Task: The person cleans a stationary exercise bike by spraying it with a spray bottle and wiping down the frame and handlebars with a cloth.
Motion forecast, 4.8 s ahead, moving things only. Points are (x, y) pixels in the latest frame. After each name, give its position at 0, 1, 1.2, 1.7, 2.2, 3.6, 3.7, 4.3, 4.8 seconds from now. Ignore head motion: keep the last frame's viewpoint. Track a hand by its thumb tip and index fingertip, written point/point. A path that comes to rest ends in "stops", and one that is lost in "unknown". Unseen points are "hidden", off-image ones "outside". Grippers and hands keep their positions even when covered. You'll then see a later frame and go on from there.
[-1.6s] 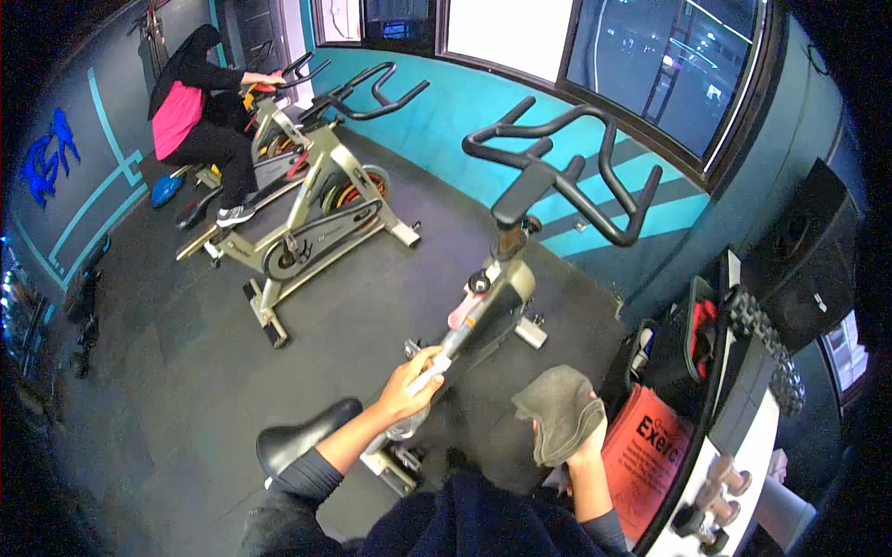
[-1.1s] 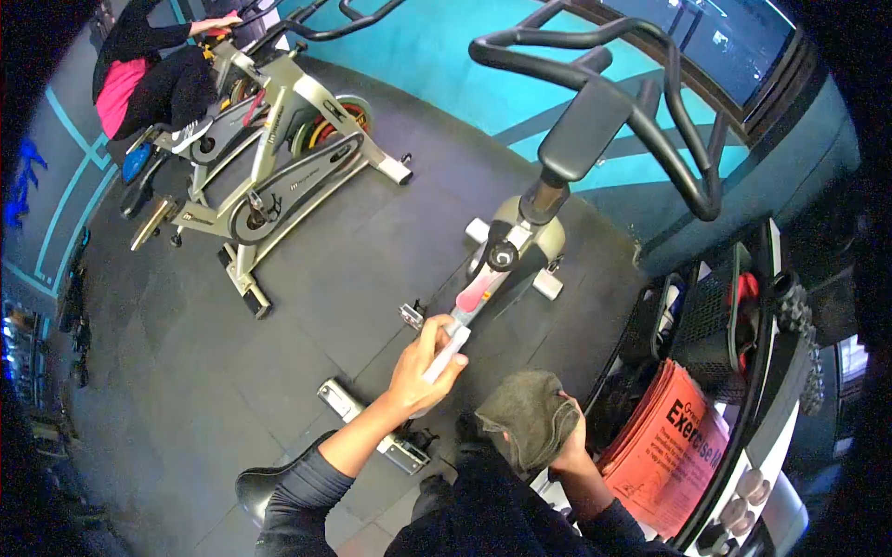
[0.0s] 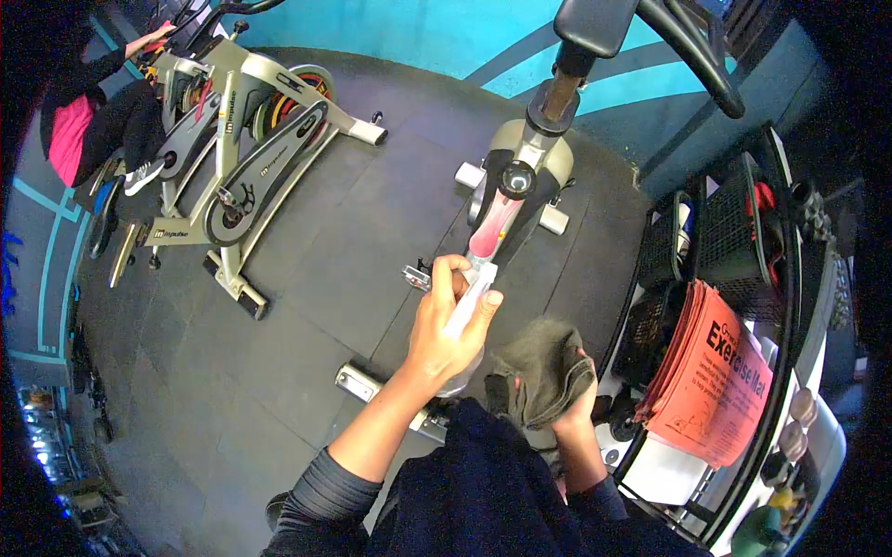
clear spray bottle with white trigger: (468, 312) (466, 312) (469, 315) (483, 327) (490, 333) (493, 344) (496, 341) (498, 337) (505, 341)
grey-green cloth: (541, 370) (530, 290) (494, 211) (507, 217) (492, 240) (508, 209) (497, 218) (506, 173) (498, 196)
left hand: (503, 292)/(467, 266) (479, 303)/(469, 276) (482, 306)/(468, 276) (491, 318)/(479, 287) (495, 326)/(485, 294) (514, 335)/(505, 301) (511, 332)/(506, 299) (516, 329)/(510, 294) (524, 334)/(518, 298)
right hand: (584, 351)/(544, 336) (531, 301)/(550, 254) (512, 243)/(504, 198) (522, 238)/(497, 203) (509, 265)/(485, 230) (519, 235)/(501, 191) (511, 250)/(497, 204) (489, 201)/(501, 157) (471, 153)/(494, 163)

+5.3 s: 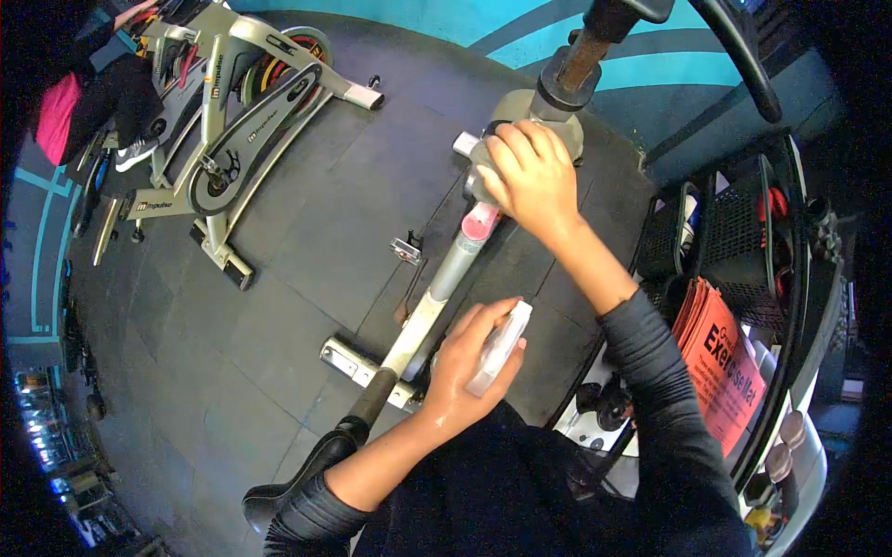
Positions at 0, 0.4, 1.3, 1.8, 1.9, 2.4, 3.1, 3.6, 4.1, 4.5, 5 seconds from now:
grey-green cloth: (491, 167) (486, 172) (485, 165) (587, 307) (584, 312) (474, 218) (465, 223) (505, 197) (504, 203) (496, 243) (531, 136)
right hand: (479, 166)/(498, 149) (465, 124)/(494, 135) (456, 111)/(489, 128) (614, 280)/(585, 265) (601, 284)/(575, 270) (486, 245)/(478, 208) (477, 254)/(467, 216) (509, 218)/(495, 179) (506, 223)/(483, 189) (512, 268)/(491, 225) (483, 171)/(485, 146)

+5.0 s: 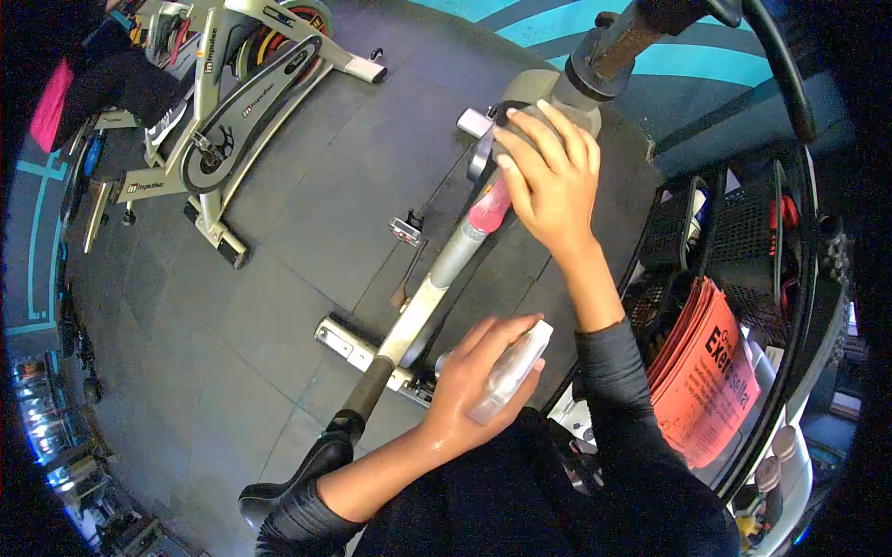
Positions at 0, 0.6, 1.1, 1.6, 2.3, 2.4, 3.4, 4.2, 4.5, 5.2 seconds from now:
clear spray bottle with white trigger: (510, 372) (502, 368) (484, 355) (446, 332) (636, 430) (788, 315) hidden (849, 299) hidden (769, 338)
grey-green cloth: (557, 125) (532, 125) (599, 252) (697, 345) (770, 317) (802, 280) hidden hidden hidden hidden
left hand: (537, 361)/(536, 316) (526, 362)/(534, 315) (515, 361)/(524, 310) (463, 329)/(478, 270) (663, 392)/(658, 230) (810, 249)/(771, 107) unknown
right hand: (500, 160)/(504, 131) (492, 156)/(507, 142) (599, 267)/(600, 175) (714, 323)/(709, 298) (784, 291)/(774, 269) (821, 262)/(811, 225) unknown

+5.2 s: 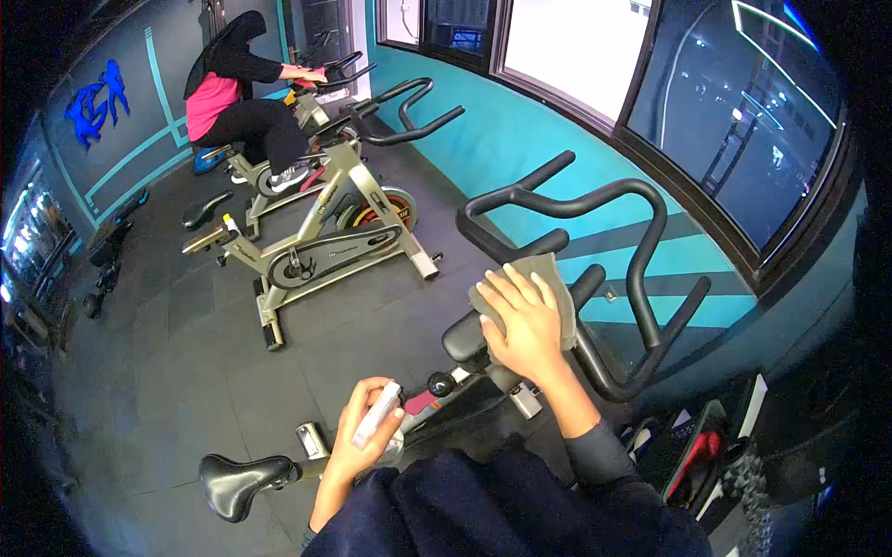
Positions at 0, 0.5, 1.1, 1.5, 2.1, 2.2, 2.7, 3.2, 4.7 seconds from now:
clear spray bottle with white trigger: (381, 425) (379, 405) (395, 406) (398, 399) (382, 410) (388, 415) (437, 417) (504, 410) (528, 446)
grey-green cloth: (532, 295) (489, 373) (540, 294) (527, 295) (471, 389) (537, 373) (561, 311) (573, 340) (568, 351)
left hand: (401, 412)/(390, 387) (386, 381)/(374, 357) (407, 385)/(396, 361) (411, 379)/(400, 356) (390, 387)/(377, 365) (400, 394)/(388, 370) (459, 416)/(455, 384) (523, 403)/(519, 372) (544, 442)/(538, 414)
right hand: (485, 320)/(486, 287) (489, 378)/(462, 376) (493, 322)/(497, 280) (457, 331)/(470, 314) (472, 393)/(463, 391) (576, 331)/(545, 346) (539, 343)/(551, 293) (570, 361)/(598, 317) (558, 339)/(580, 324)

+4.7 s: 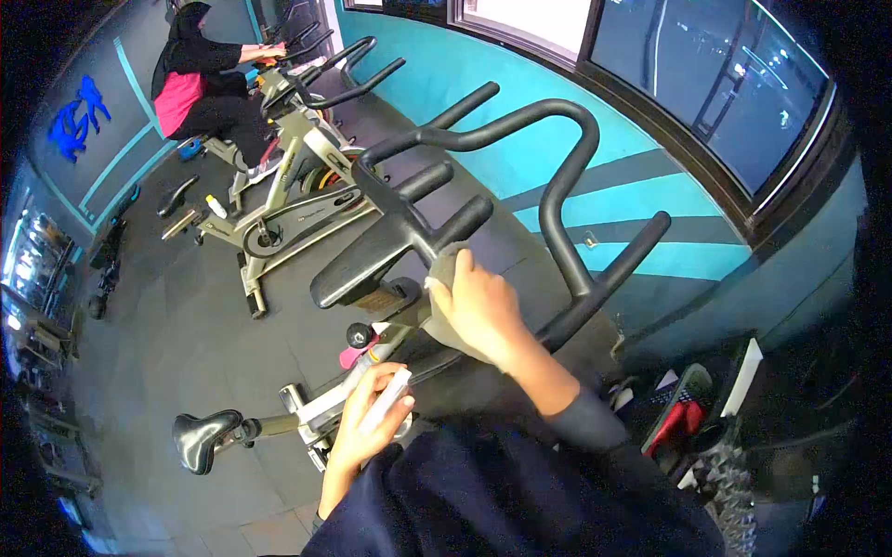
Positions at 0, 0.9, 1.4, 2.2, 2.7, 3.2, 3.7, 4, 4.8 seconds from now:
clear spray bottle with white trigger: (389, 405) (414, 402) (417, 403) (465, 396) (495, 395) (539, 383) stops
grey-green cloth: (449, 299) (564, 324) (518, 336) (558, 323) (700, 301) (610, 289) (636, 241) (633, 246) (612, 264)
left hand: (411, 402)/(402, 369) (439, 398)/(433, 367) (442, 401)/(436, 372) (490, 403)/(498, 373) (522, 404)/(532, 369) (564, 389)/(578, 359) (562, 399)/(579, 365) (560, 397)/(578, 365) (555, 392)/(574, 364)
right hand: (432, 285)/(465, 268) (537, 368)/(532, 324) (483, 332)/(504, 328) (542, 360)/(541, 323) (730, 287)/(715, 267) (639, 260)/(617, 259) (667, 212)/(652, 211) (663, 221)/(649, 221) (643, 233)/(639, 237)

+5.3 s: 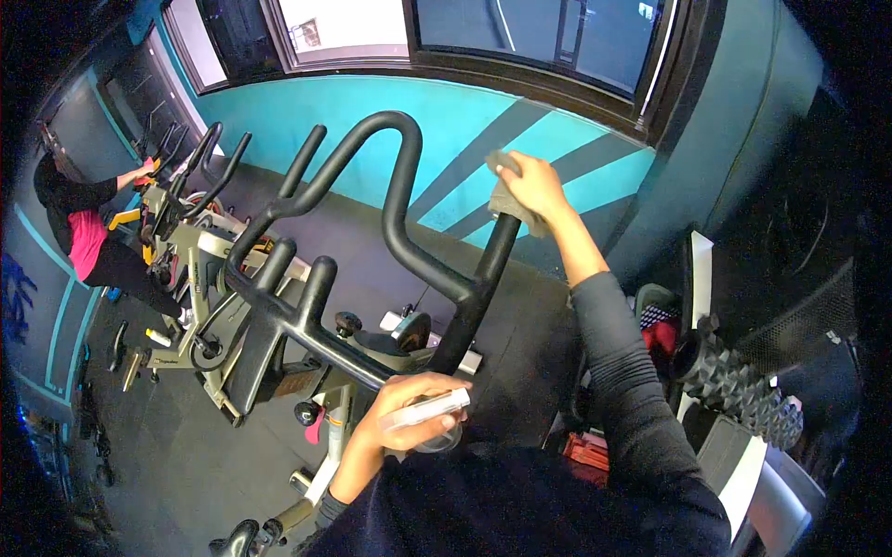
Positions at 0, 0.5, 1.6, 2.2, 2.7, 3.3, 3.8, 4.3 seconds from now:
grey-green cloth: (510, 195) (507, 210) (494, 238) (504, 200) (503, 238) (497, 230) (509, 208) (494, 249)
right hand: (499, 171)/(506, 159) (502, 197)/(504, 185) (474, 256)/(481, 243) (502, 180)/(508, 169) (535, 207)/(496, 211) (512, 188)/(526, 190) (510, 190)/(508, 176) (477, 281)/(477, 261)

